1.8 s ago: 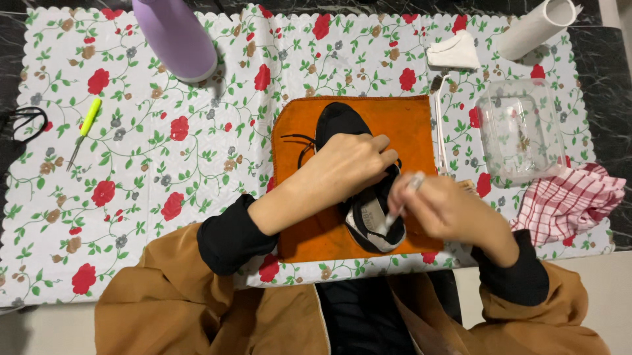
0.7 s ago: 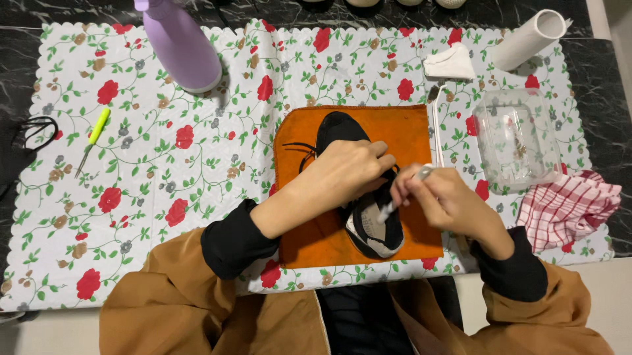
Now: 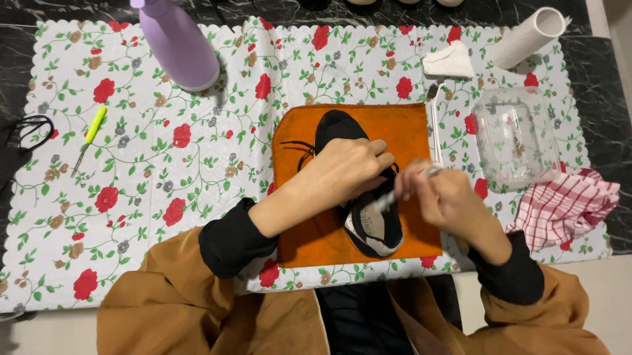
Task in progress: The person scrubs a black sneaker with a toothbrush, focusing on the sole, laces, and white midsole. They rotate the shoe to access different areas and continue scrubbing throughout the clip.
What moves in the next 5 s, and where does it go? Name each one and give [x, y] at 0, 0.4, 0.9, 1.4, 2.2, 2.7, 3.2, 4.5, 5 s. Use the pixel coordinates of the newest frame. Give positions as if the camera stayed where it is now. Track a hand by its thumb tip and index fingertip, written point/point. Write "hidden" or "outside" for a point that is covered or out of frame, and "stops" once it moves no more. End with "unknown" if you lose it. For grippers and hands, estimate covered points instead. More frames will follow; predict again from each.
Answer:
black sneaker with white midsole: [359, 184] [359, 184] [362, 185] [363, 183] [363, 184] [363, 183] [375, 179] [384, 185] [381, 184]
white toothbrush: [407, 187] [420, 174] [411, 179] [418, 219] [417, 205] [415, 201] [403, 220] [407, 221] [401, 228]
left hand: [377, 178]/[379, 165] [380, 181]/[379, 166] [383, 175]/[377, 167] [385, 175]/[366, 166] [383, 177]/[369, 166] [379, 174]/[368, 169] [389, 171]/[385, 174] [375, 243]/[345, 201] [373, 242]/[343, 205]
right hand: [411, 176]/[410, 200] [423, 165]/[417, 180] [408, 176]/[403, 185] [414, 233]/[413, 222] [432, 207]/[422, 205] [426, 199]/[413, 200] [406, 222]/[402, 221] [408, 229]/[399, 227] [389, 235]/[388, 233]

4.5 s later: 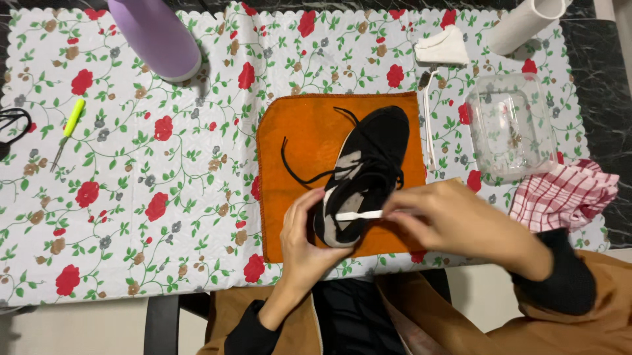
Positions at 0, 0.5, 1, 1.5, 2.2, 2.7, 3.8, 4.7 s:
right hand: [388, 221]/[379, 219] [369, 227]/[368, 225] [373, 211]/[372, 212] [392, 219]/[388, 226] [386, 213]/[382, 215] [382, 222]/[379, 229] [399, 211]/[407, 217] [384, 226]/[392, 230]

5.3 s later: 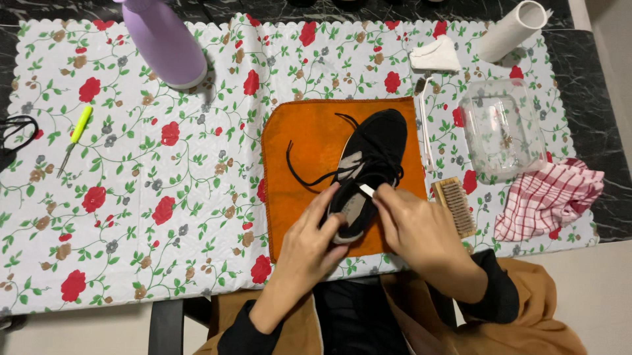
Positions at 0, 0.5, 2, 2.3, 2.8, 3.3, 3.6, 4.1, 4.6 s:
white toothbrush: [381, 199] [400, 208] [400, 202] [407, 212] [426, 201] [426, 153] [422, 157] [418, 222] [383, 181]
left hand: [348, 242]/[339, 221] [376, 237]/[357, 232] [360, 251]/[358, 232] [368, 246]/[359, 223] [391, 262]/[380, 212] [377, 239]/[382, 225] [400, 256]/[385, 227] [328, 186]/[316, 156] [311, 171]/[299, 150]
right hand: [378, 204]/[384, 204] [405, 217]/[409, 220] [401, 213]/[393, 194] [409, 218]/[393, 200] [428, 224]/[419, 211] [392, 167]/[396, 155] [397, 166]/[395, 171] [394, 230]/[394, 231] [373, 195]/[379, 197]

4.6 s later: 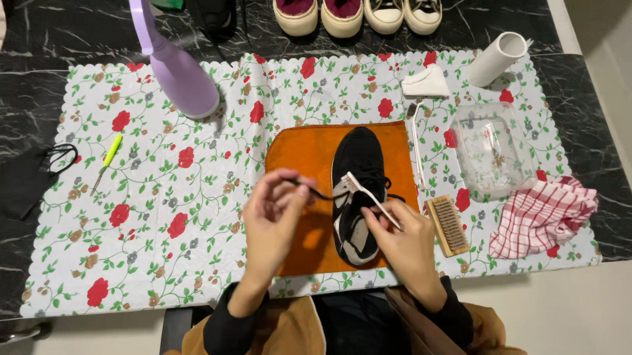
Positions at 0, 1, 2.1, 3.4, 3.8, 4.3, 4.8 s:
black sneaker with white midsole: [358, 195] [360, 193] [359, 193] [342, 201] [345, 202] [344, 201] [338, 202]
white toothbrush: [374, 200] [396, 202] [397, 183] [429, 176] [477, 164] [505, 152] [498, 146]
left hand: [304, 191]/[295, 173] [377, 240]/[369, 243] [389, 261]/[373, 237] [338, 247]/[334, 250] [340, 250]/[336, 249] [340, 249]/[341, 238] [331, 247]/[334, 224]
right hand: [365, 213]/[371, 215] [384, 225]/[381, 219] [373, 215]/[400, 214] [420, 199]/[420, 211] [485, 178]/[468, 184] [511, 155]/[510, 145] [505, 151]/[504, 145]

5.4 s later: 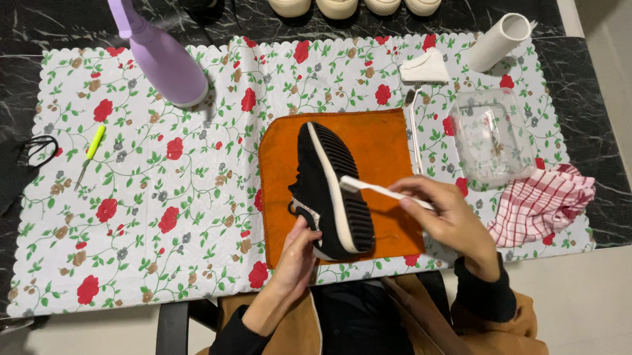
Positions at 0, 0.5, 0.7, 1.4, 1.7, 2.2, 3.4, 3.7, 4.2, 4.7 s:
white toothbrush: [389, 193] [374, 187] [376, 196] [381, 201] [390, 197] [365, 195] [388, 204] [387, 205] [379, 208] [386, 205]
left hand: [321, 235]/[324, 210] [314, 240]/[319, 210] [312, 241]/[317, 210] [309, 240]/[313, 219] [309, 241]/[314, 214] [311, 239]/[308, 229] [317, 224]/[318, 207] [316, 225]/[316, 209] [317, 227]/[316, 213] [320, 231]/[323, 210]
right hand: [403, 202]/[389, 192] [385, 195]/[373, 189] [387, 204]/[376, 200] [392, 205]/[381, 201] [402, 204]/[393, 200] [379, 207]/[366, 197] [399, 216]/[395, 207] [399, 216]/[392, 209] [386, 220]/[380, 215] [395, 213]/[390, 212]

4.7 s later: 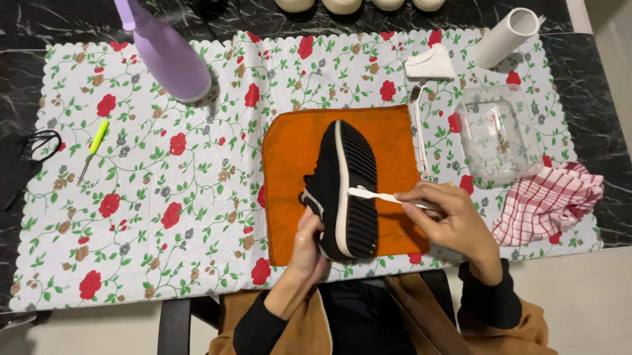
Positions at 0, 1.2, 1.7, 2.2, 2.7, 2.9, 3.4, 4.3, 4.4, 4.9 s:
white toothbrush: [394, 199] [386, 199] [379, 163] [373, 152] [367, 146] [370, 138] [367, 119] [373, 99] [375, 110] [370, 166]
left hand: [326, 226]/[329, 206] [335, 212]/[323, 222] [336, 209]/[324, 220] [340, 212]/[334, 224] [345, 211]/[339, 221] [346, 214]/[339, 223] [351, 216]/[341, 228] [349, 216]/[343, 223] [350, 217]/[334, 232] [346, 216]/[345, 214]
right hand: [403, 207]/[398, 206] [396, 203]/[390, 196] [382, 171]/[381, 163] [380, 157]/[374, 154] [367, 152]/[368, 148] [375, 138]/[371, 134] [358, 130]/[370, 123] [366, 101]/[373, 97] [370, 115]/[376, 110] [364, 181]/[371, 172]

